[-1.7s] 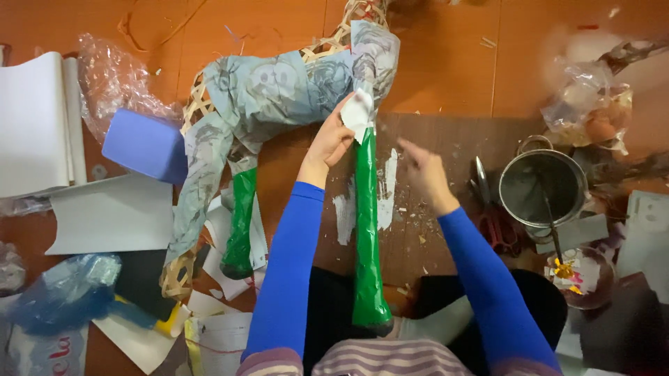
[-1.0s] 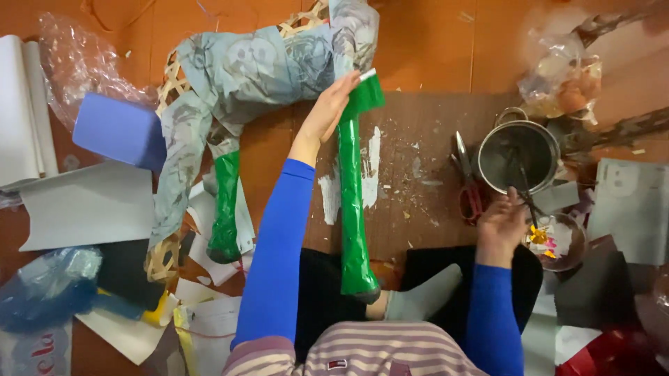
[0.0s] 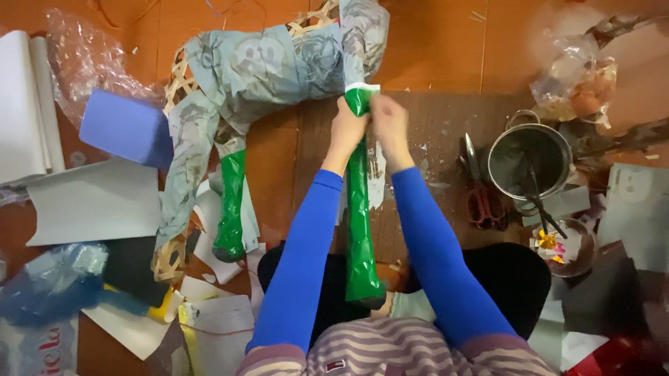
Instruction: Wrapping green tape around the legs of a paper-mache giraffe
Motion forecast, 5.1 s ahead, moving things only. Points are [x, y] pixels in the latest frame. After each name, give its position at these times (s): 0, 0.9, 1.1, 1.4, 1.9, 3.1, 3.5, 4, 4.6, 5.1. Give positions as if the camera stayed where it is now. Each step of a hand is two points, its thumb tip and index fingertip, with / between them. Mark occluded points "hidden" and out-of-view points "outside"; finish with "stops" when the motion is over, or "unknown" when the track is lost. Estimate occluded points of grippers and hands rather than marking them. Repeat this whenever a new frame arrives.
paper-mache giraffe with green legs: [272, 75] [290, 70] [298, 72] [308, 75] [363, 63] [350, 69] [350, 69] [350, 69] [350, 69] [336, 176]
short piece of green tape: [361, 99] [371, 87] [383, 80] hidden hidden hidden hidden hidden hidden hidden
dark gray paper square: [604, 296] [604, 296] [604, 296] [604, 296] [604, 296] [625, 277] [443, 269] [401, 257] [366, 241] [367, 265]
left hand: [372, 114]/[351, 99] [173, 241]/[182, 229] [166, 218]/[179, 197] [218, 188]/[237, 174] [302, 211]/[316, 195] [307, 226]/[306, 219] [411, 280]/[416, 238] [368, 247]/[359, 224] [338, 227]/[356, 220] [343, 218]/[363, 215]
right hand: [377, 99]/[376, 95] [370, 101]/[361, 110] [390, 192]/[379, 177] [491, 190]/[469, 174] [599, 251]/[597, 253] [610, 279]/[616, 286] [455, 280]/[455, 266] [426, 246]/[426, 235] [399, 220]/[398, 187] [355, 240]/[359, 202]

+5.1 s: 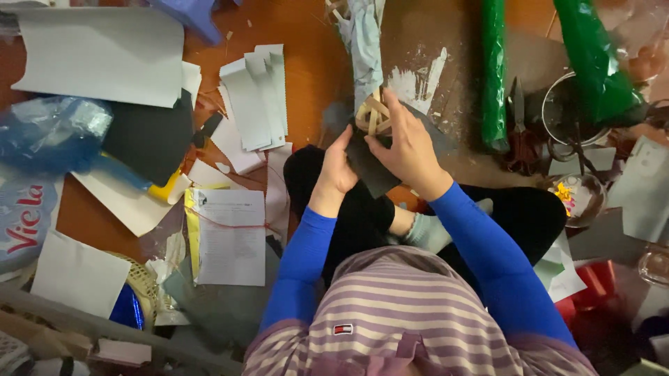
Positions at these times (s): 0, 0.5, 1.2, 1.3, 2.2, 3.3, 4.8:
paper-mache giraffe with green legs: [366, 57] [352, 77] [352, 77] [352, 77] [352, 77] [352, 77] [369, 0]
dark gray paper square: [378, 157] [400, 165] [432, 152] [428, 155] [433, 145] stops
yellow-edged printed booklet: [227, 236] [227, 236] [227, 236] [227, 236] [184, 208] [318, 258] [236, 242]
white printed paper sheet: [232, 236] [232, 236] [232, 236] [232, 236] [179, 218] [365, 184] [357, 143]
left hand: [355, 119]/[374, 123] [377, 175]/[378, 145] [197, 254]/[185, 250] [200, 263]/[193, 257] [136, 255]/[127, 246] [280, 245]/[280, 254] [366, 51]/[353, 80]
right hand: [367, 137]/[386, 88] [416, 165]/[429, 153] [463, 149]/[464, 154] [449, 154]/[449, 160] [323, 319]/[317, 310] [420, 177]/[422, 178] [357, 78]/[376, 58]

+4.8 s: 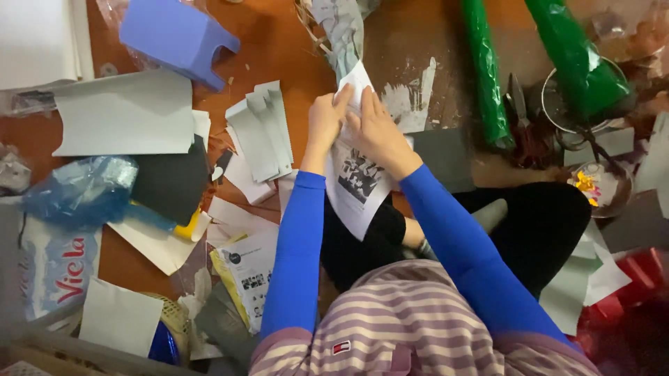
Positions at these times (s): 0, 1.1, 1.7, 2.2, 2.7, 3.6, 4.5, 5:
paper-mache giraffe with green legs: [345, 42] [349, 65] [351, 71] [345, 73] [342, 73] [346, 66] [345, 90] [366, 43]
white printed paper sheet: [358, 167] [370, 162] [371, 153] [364, 144] [362, 135] [358, 111] [343, 100] [358, 109]
left hand: [350, 84]/[344, 111] [369, 138]/[361, 119] [375, 138]/[351, 121] [377, 141]/[361, 126] [372, 134]/[360, 120] [368, 127]/[365, 118] [357, 124]/[365, 125] [429, 133]/[431, 140]
right hand: [345, 111]/[361, 89] [366, 96]/[372, 124] [380, 160]/[393, 146] [385, 175]/[372, 164] [369, 172]/[366, 160] [348, 114]/[366, 83] [334, 150]/[331, 119] [348, 169]/[324, 152]

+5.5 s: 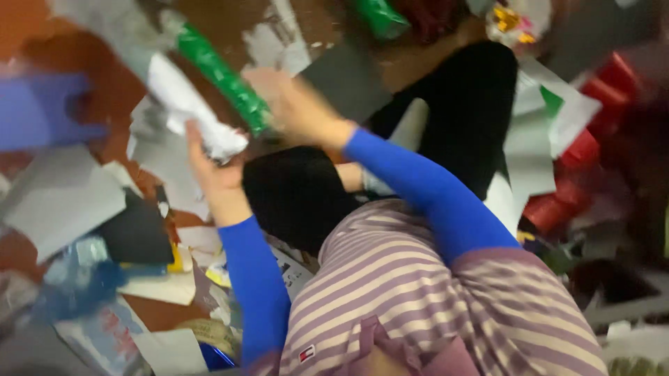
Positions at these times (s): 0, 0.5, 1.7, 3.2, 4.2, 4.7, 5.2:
paper-mache giraffe with green legs: [115, 37] [150, 57] [154, 74] [145, 67] [157, 57] [141, 55] [151, 58]
dark gray paper square: [345, 81] [337, 78] [245, 166] [203, 138] [236, 121] [219, 131] [216, 137]
white printed paper sheet: [193, 110] [193, 104] [204, 107] [172, 87] [191, 81] [180, 85] [181, 82]
left hand: [208, 110]/[226, 111] [189, 112]/[213, 109] [230, 162]/[250, 147] [198, 120]/[197, 108] [218, 104]/[203, 94] [214, 107]/[205, 96] [193, 119]/[210, 92]
right hand: [262, 116]/[251, 96] [369, 86]/[375, 76] [256, 147]/[238, 117] [211, 120]/[202, 101] [258, 142]/[244, 123] [218, 114]/[233, 87] [194, 113]/[197, 54]

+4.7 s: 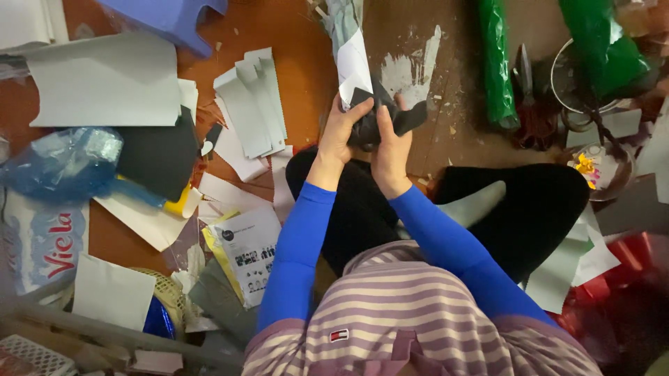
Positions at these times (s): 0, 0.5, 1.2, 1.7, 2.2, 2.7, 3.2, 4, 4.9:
paper-mache giraffe with green legs: [347, 26] [347, 32] [346, 61] [347, 47] outside outside outside outside outside
dark gray paper square: [378, 117] [368, 120] [365, 124] [357, 116] [342, 109] [327, 102] [336, 107] [312, 108] [396, 89]
white printed paper sheet: [353, 65] [353, 63] [346, 66] [347, 66] [351, 33] [327, 43] [335, 50] [309, 51] [377, 36]
pale-backed green tape scrap: [557, 272] [557, 272] [557, 272] [557, 272] [557, 272] [557, 272] [575, 249] [624, 269] hidden
left hand: [380, 97]/[359, 84] [358, 95]/[367, 84] [365, 102]/[363, 77] [364, 103]/[364, 99] [391, 113]/[402, 89] [331, 81]/[336, 82] [342, 87]/[342, 87] [261, 55]/[274, 20] [394, 74]/[384, 64]
right hand: [381, 104]/[397, 92] [353, 91]/[381, 52] [329, 67]/[347, 23] [374, 68]/[383, 39] [296, 81]/[323, 29] [469, 125]/[480, 101] [586, 223]/[592, 226] [634, 266]/[660, 240] [288, 141]/[288, 136]

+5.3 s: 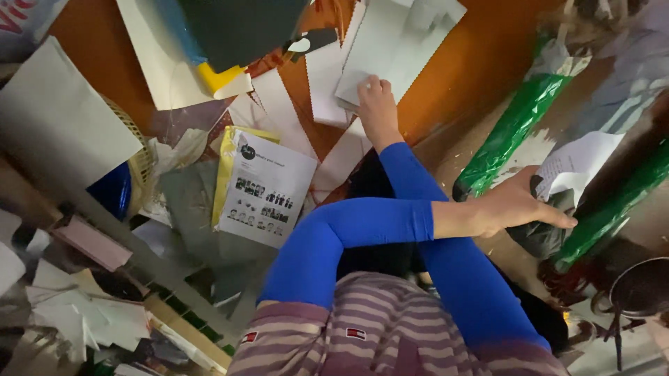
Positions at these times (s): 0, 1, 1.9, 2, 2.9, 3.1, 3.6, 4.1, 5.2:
paper-mache giraffe with green legs: [617, 104] [571, 151] [638, 125] [652, 123] [667, 121] [661, 120] [610, 143] [612, 149] [617, 146]
dark gray paper square: [544, 221] [519, 197] [515, 196] [512, 200] [518, 208] [517, 208] [517, 209] [522, 212] [522, 212]
white printed paper sheet: [577, 162] [565, 154] [582, 152] [577, 157] [581, 163] [579, 163] [580, 160] [583, 165] [584, 166]
long green tape strip: [389, 57] [462, 326] [484, 336] [480, 334] [493, 338] [495, 312] [499, 314] [491, 308] [488, 306]
left hand: [572, 222]/[556, 175] [547, 190]/[542, 177] [548, 191]/[534, 179] [547, 194]/[534, 182] [551, 201]/[544, 185] [550, 203]/[542, 186] [550, 202]/[544, 184] [555, 204]/[545, 188] [557, 206]/[549, 187]
right hand: [367, 99]/[362, 85] outside [491, 273]/[514, 274] [494, 269]/[509, 275] [508, 271]/[505, 273] [509, 271]/[513, 274] [515, 270]/[529, 265] [506, 267]/[511, 263] [503, 270]/[502, 266]

